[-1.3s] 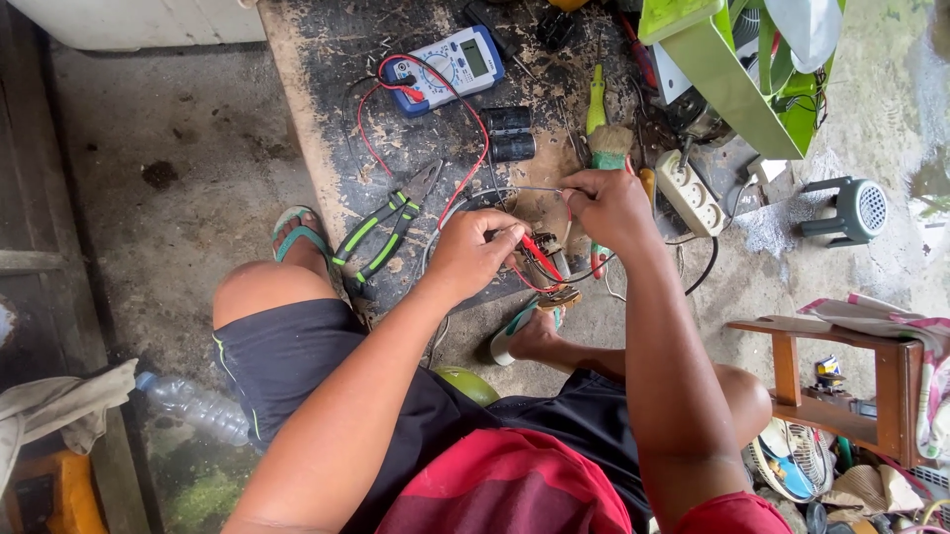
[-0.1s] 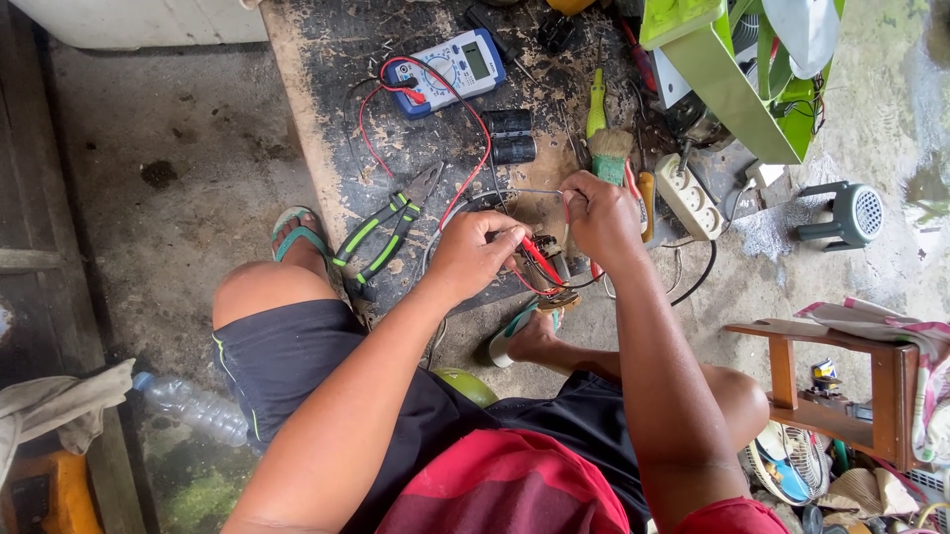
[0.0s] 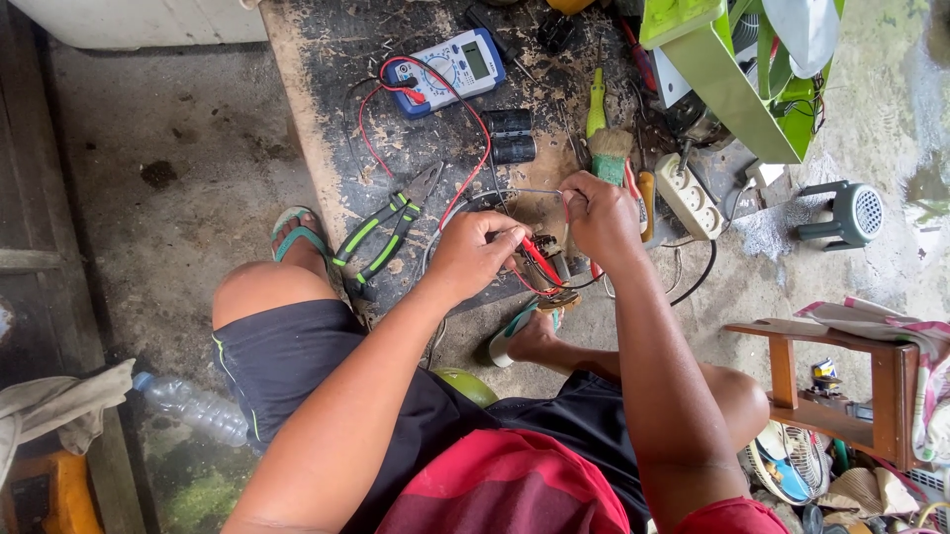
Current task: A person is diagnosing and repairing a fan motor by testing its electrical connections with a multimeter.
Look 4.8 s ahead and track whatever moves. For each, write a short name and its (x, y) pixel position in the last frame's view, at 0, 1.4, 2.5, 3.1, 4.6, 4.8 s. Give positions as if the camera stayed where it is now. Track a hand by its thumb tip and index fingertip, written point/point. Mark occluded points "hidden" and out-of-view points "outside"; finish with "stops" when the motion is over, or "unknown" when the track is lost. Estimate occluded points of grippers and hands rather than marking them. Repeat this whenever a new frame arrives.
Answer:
red multimeter probe: (540, 260) (539, 232) (527, 264) (526, 270) stops
left hand: (521, 232)/(530, 233) (506, 227)/(523, 204) (514, 237)/(513, 231) (519, 246)/(516, 236) stops
right hand: (570, 196)/(558, 191) (544, 244)/(539, 231) (567, 211)/(560, 206) (572, 206)/(562, 193) stops

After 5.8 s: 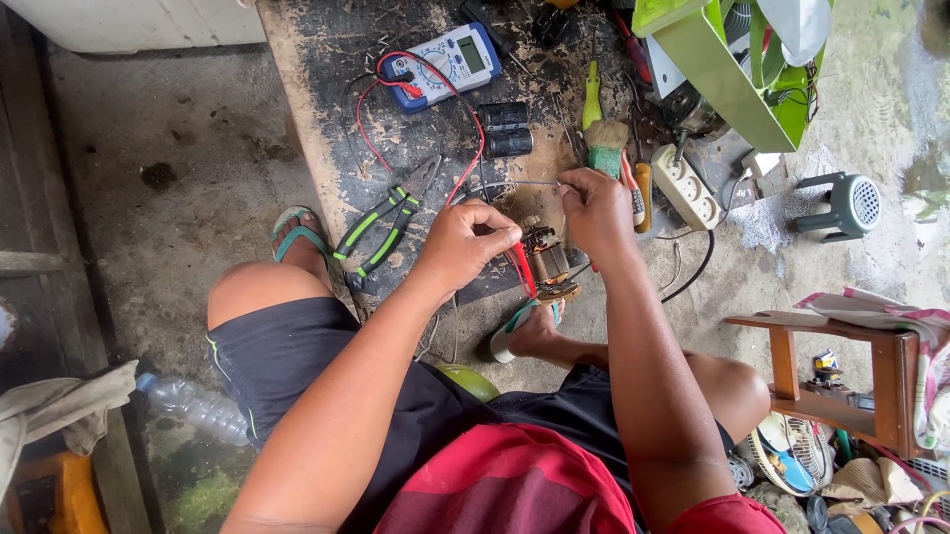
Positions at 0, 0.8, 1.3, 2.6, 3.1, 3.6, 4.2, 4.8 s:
red multimeter probe: (524, 267) (522, 269) (521, 268) (520, 261) (520, 245) (493, 218) (514, 240) (514, 240)
grey power cord with plug: (482, 230) (483, 232) (484, 231) (481, 226) (472, 216) (457, 241) (451, 262) (420, 307)
left hand: (517, 240)/(517, 234) (518, 240)/(517, 232) (520, 241)/(517, 231) (516, 234)/(513, 227) (510, 214)/(505, 206) (450, 218)/(464, 215) (421, 252)/(445, 235) (395, 258)/(410, 279)
right hand: (566, 190)/(558, 182) (568, 190)/(564, 186) (569, 189)/(564, 183) (568, 191)/(560, 185) (551, 221)/(543, 203) (509, 247)/(522, 208) (497, 340)/(485, 339) (561, 341)/(555, 341)

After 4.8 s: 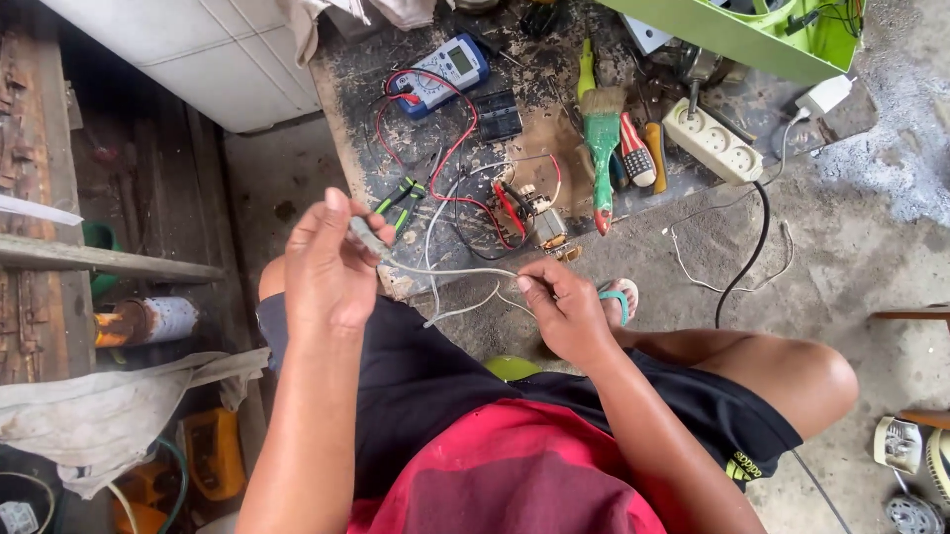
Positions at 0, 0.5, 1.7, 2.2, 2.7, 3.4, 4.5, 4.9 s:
grey power cord with plug: (367, 237) (422, 251) (139, 247) (292, 278) (166, 270) (211, 252) (238, 303) (218, 324)
left hand: (333, 194)/(346, 210) (412, 220)/(411, 244) (90, 238)/(108, 248) unknown
right hand: (522, 280)/(516, 279) (473, 300)/(464, 288) (557, 259)/(560, 264) (601, 268)/(595, 259) (624, 275)/(620, 279) (681, 280)/(699, 286) (459, 336)/(461, 331) (466, 332)/(492, 339)

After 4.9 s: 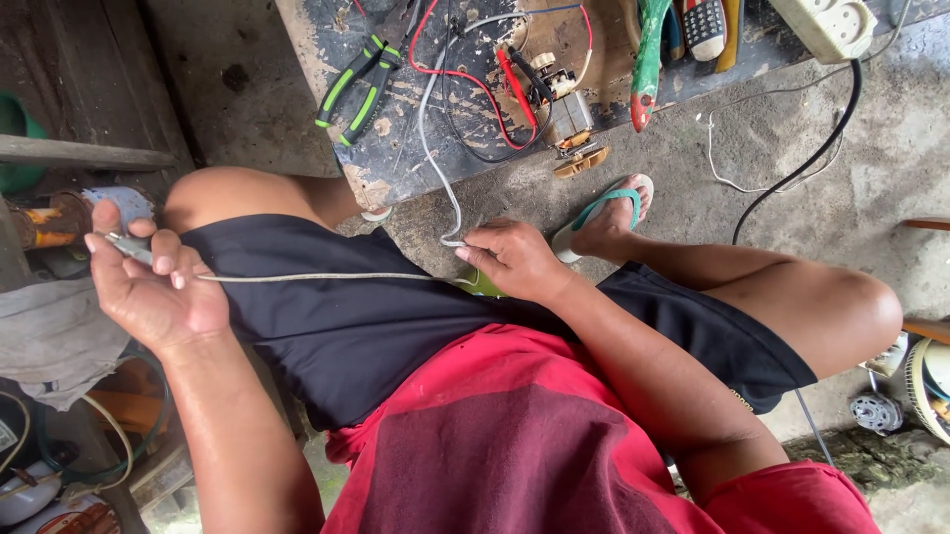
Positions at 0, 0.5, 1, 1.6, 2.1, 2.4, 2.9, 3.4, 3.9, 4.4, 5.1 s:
black multimeter probe: (530, 74) (530, 74) (530, 74) (530, 74) (530, 74) (530, 74) (530, 74) (530, 74) (530, 74) (530, 74) (510, 51)
grey power cord with plug: (134, 249) (211, 240) (454, 213) (448, 228) (415, 223) (436, 234) (434, 221) (379, 220) (224, 151) (278, 143) (353, 146)
left hand: (95, 237)/(107, 211) (180, 225)/(203, 215) (484, 198)/(488, 202) (485, 223)/(479, 228) (450, 209)/(442, 218) (475, 226)/(468, 231) (464, 215)/(463, 208) (402, 204)/(399, 194) (233, 144)/(217, 140) (293, 132)/(287, 123) (376, 145)/(370, 128)
right hand: (458, 251)/(489, 259) (495, 209)/(518, 230) (466, 262)/(479, 274) (478, 267)/(492, 284) (496, 250)/(529, 272) (489, 239)/(519, 259) (487, 219)/(500, 238) (487, 244)/(483, 235) (495, 250)/(489, 241) (603, 81)/(591, 73) (524, 74)/(529, 60)

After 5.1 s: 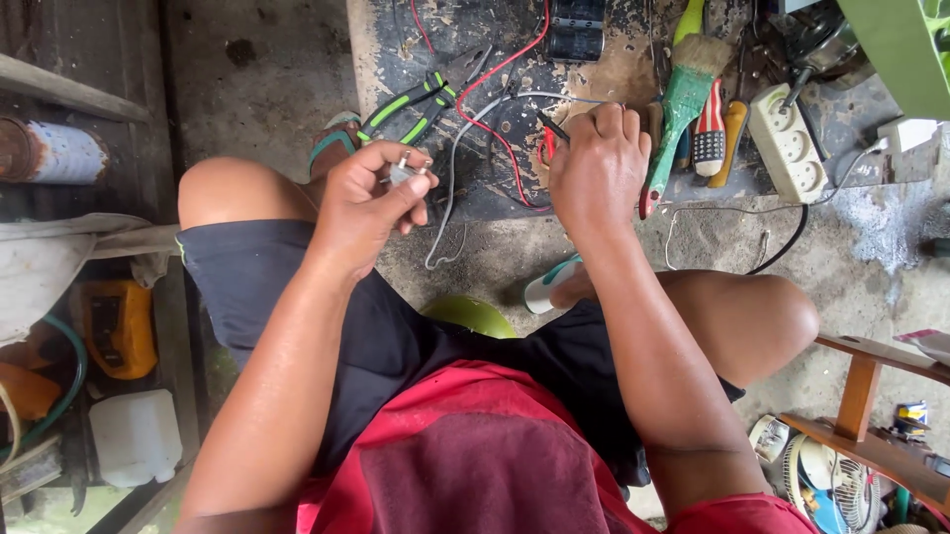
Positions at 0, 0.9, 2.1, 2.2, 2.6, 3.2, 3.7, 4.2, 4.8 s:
red multimeter probe: (549, 144) (549, 144) (549, 144) (549, 144) (549, 144) (549, 144) (549, 144) (549, 144) (565, 159)
black multimeter probe: (554, 128) (475, 197) (452, 231) (452, 230) (440, 199) (458, 205) (460, 199) (458, 200) (463, 217)
grey power cord with plug: (404, 175) (423, 165) (410, 163) (408, 162) (406, 157) (417, 172) stops
left hand: (427, 180)/(424, 163) (448, 168)/(446, 161) (442, 155)/(436, 164) (439, 152)/(435, 162) (427, 145)/(429, 154) (450, 171)/(443, 166) (460, 179)/(454, 171) (457, 181)/(451, 176) (455, 171)/(450, 176)
right hand: (564, 151)/(573, 142) (485, 214)/(487, 203) (548, 158)/(563, 138) (543, 158)/(560, 138) (439, 227)/(456, 196) (464, 215)/(456, 187) (462, 207)/(460, 188) (455, 205)/(456, 189) (550, 140)/(539, 126)

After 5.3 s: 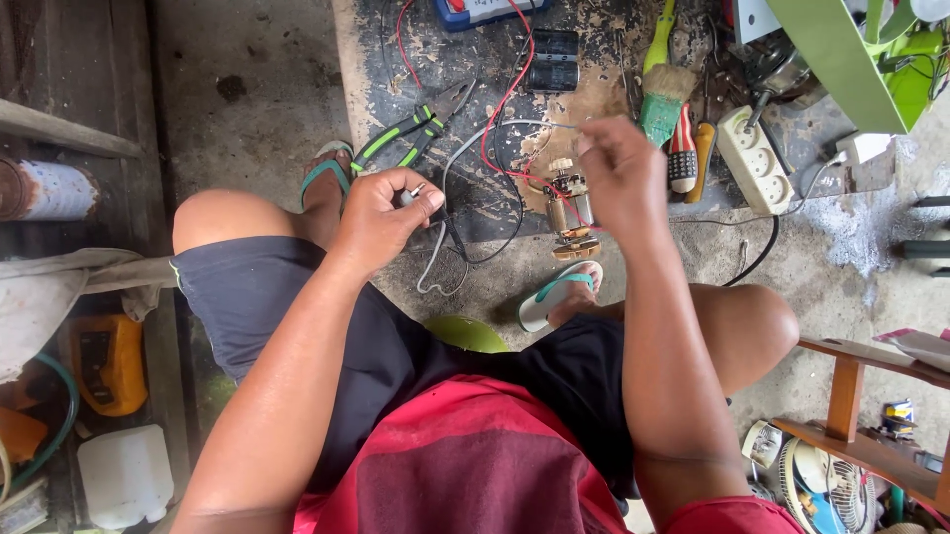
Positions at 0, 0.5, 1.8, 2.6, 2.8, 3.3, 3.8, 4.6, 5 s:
red multimeter probe: (564, 193) hidden hidden hidden hidden (458, 197) (469, 195) (470, 195) (542, 156)
left hand: (439, 195)/(437, 200) (447, 198)/(443, 203) (439, 195)/(434, 198) (435, 196)/(430, 201) (433, 195)/(430, 200) (437, 186)/(433, 194) (440, 190)/(432, 199) (441, 191)/(435, 201) (425, 175)/(425, 183)
right hand: (589, 151)/(574, 130) (555, 163)/(539, 167) (540, 160)/(536, 156) (545, 164)/(535, 163) (546, 164)/(532, 166) (455, 206)/(449, 201) (455, 203)/(451, 192) (455, 202)/(453, 192) (526, 154)/(516, 146)

